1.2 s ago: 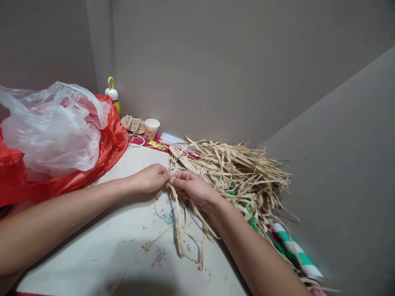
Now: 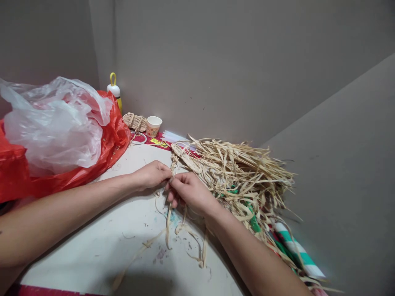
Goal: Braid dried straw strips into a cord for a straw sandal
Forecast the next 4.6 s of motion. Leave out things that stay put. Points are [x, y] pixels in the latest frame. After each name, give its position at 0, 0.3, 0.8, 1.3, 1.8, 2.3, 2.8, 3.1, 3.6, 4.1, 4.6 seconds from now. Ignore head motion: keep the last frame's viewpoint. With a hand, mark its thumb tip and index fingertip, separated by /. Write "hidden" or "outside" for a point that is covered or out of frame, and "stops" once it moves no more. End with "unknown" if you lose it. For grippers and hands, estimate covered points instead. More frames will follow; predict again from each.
left hand: [172, 178]/[168, 185] [175, 178]/[166, 181] [177, 172]/[173, 177] [175, 181]/[171, 186] [169, 180]/[175, 169] [165, 184]/[165, 159] [164, 233]/[167, 202] [163, 174]/[165, 174] [170, 179]/[167, 188] stops
right hand: [169, 184]/[167, 191] [170, 186]/[171, 199] [185, 162]/[185, 174] [171, 173]/[177, 185] [169, 176]/[171, 183] [164, 178]/[176, 188] [166, 180]/[169, 185] [167, 180]/[169, 184] [167, 184]/[173, 189] [168, 186]/[175, 191] [173, 182]/[178, 189]

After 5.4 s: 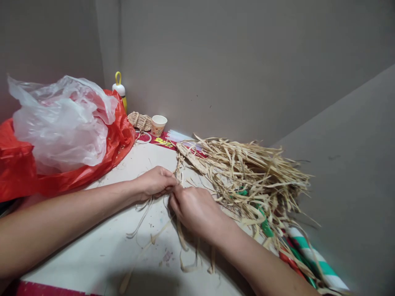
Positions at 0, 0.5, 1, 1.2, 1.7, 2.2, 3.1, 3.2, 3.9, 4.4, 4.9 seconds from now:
left hand: [183, 183]/[172, 188] [181, 180]/[178, 183] [177, 184]/[174, 192] [171, 183]/[169, 192] [165, 193]/[167, 193] [187, 252]/[176, 262] [172, 183]/[174, 191] [175, 182]/[174, 191] [176, 184]/[168, 187] [180, 179]/[176, 184] [181, 180]/[174, 184]
right hand: [173, 196]/[176, 204] [184, 167]/[185, 177] [174, 178]/[184, 190] [174, 180]/[180, 191] [172, 180]/[186, 188] [178, 177]/[176, 183] [174, 188]/[180, 193] [174, 188]/[179, 193] [175, 191]/[177, 203] [180, 242]/[194, 255] [174, 174]/[178, 190]

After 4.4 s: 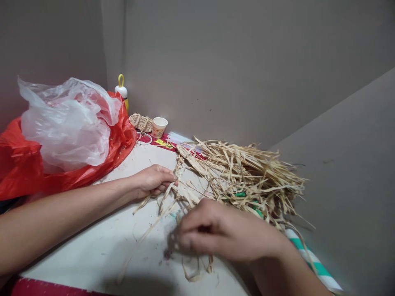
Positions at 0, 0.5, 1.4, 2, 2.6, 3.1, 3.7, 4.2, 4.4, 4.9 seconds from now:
left hand: [181, 180]/[177, 185] [182, 181]/[175, 185] [174, 183]/[174, 193] [164, 195]/[168, 195] [174, 178]/[176, 183] [174, 187]/[173, 196] [176, 189]/[170, 194] [182, 186]/[177, 190] [181, 185]/[178, 188] [182, 191]/[176, 198]
right hand: [181, 240]/[194, 253] [175, 175]/[178, 191] [170, 180]/[179, 191] [173, 185]/[184, 198] [179, 185]/[179, 192] [174, 189]/[176, 199] [176, 195]/[182, 210] [166, 224]/[172, 235] [187, 197]/[195, 218] [176, 185]/[176, 200]

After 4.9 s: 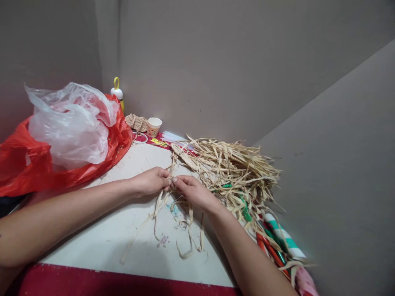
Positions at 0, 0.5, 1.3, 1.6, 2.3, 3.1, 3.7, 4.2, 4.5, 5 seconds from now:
braided straw cord: [171, 178] [170, 176] [174, 160] [172, 178] stops
long straw strip: [138, 228] [138, 228] [138, 228] [138, 228] [138, 228] [138, 228] [138, 228] [138, 228] [138, 228] [148, 221]
left hand: [176, 183]/[171, 189] [162, 190]/[164, 191] [180, 184]/[180, 192] [174, 181]/[169, 189] [175, 187]/[172, 192] [175, 184]/[165, 189] [172, 184]/[167, 190] [178, 181]/[173, 186] [176, 176]/[171, 179] [175, 179]/[167, 184]
right hand: [171, 179]/[171, 192] [170, 183]/[178, 193] [173, 183]/[176, 188] [171, 183]/[175, 189] [171, 186]/[173, 193] [173, 187]/[178, 196] [171, 189]/[172, 202] [165, 238]/[171, 246] [188, 216]/[189, 227] [171, 213]/[172, 219]

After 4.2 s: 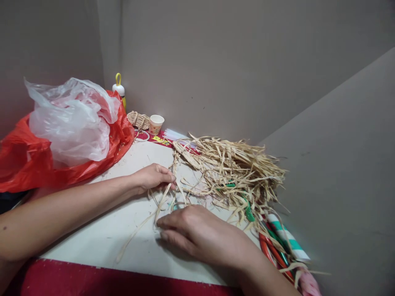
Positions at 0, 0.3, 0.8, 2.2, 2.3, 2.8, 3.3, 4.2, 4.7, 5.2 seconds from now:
long straw strip: [137, 229] [137, 229] [148, 219] [205, 214] [205, 214] [191, 218] [191, 225] hidden hidden hidden
left hand: [180, 180]/[174, 185] [177, 175]/[173, 177] [176, 177]/[168, 182] [181, 184]/[177, 190] [181, 184]/[176, 191] [181, 184]/[177, 192] [177, 185]/[177, 193] [173, 184]/[168, 193] [171, 186]/[167, 195] [168, 194]/[167, 197]
right hand: [166, 237]/[172, 245] [190, 216]/[191, 226] [172, 212]/[173, 218] [176, 186]/[182, 185] [176, 184]/[182, 185] [176, 183]/[177, 183] [177, 184]/[176, 194] [175, 182]/[179, 191] [172, 183]/[177, 192] [171, 184]/[179, 193]

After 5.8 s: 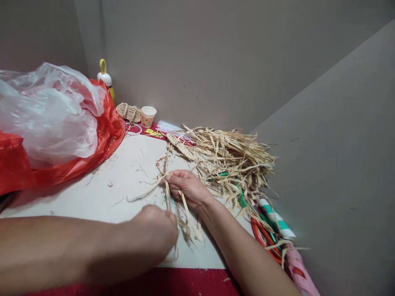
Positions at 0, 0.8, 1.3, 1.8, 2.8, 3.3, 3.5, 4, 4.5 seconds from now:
left hand: [166, 245]/[171, 238] [171, 178]/[168, 187] [169, 177]/[161, 183] [167, 177]/[162, 181] [171, 177]/[163, 179] [169, 175]/[155, 172] [168, 175]/[155, 171] [166, 174]/[155, 170] [170, 175]/[159, 176]
right hand: [164, 178]/[167, 183] [168, 177]/[173, 182] [165, 180]/[173, 186] [168, 182]/[174, 187] [164, 192]/[165, 198] [168, 215]/[188, 224] [186, 201]/[203, 212] [193, 210]/[194, 225] [199, 160]/[198, 168]

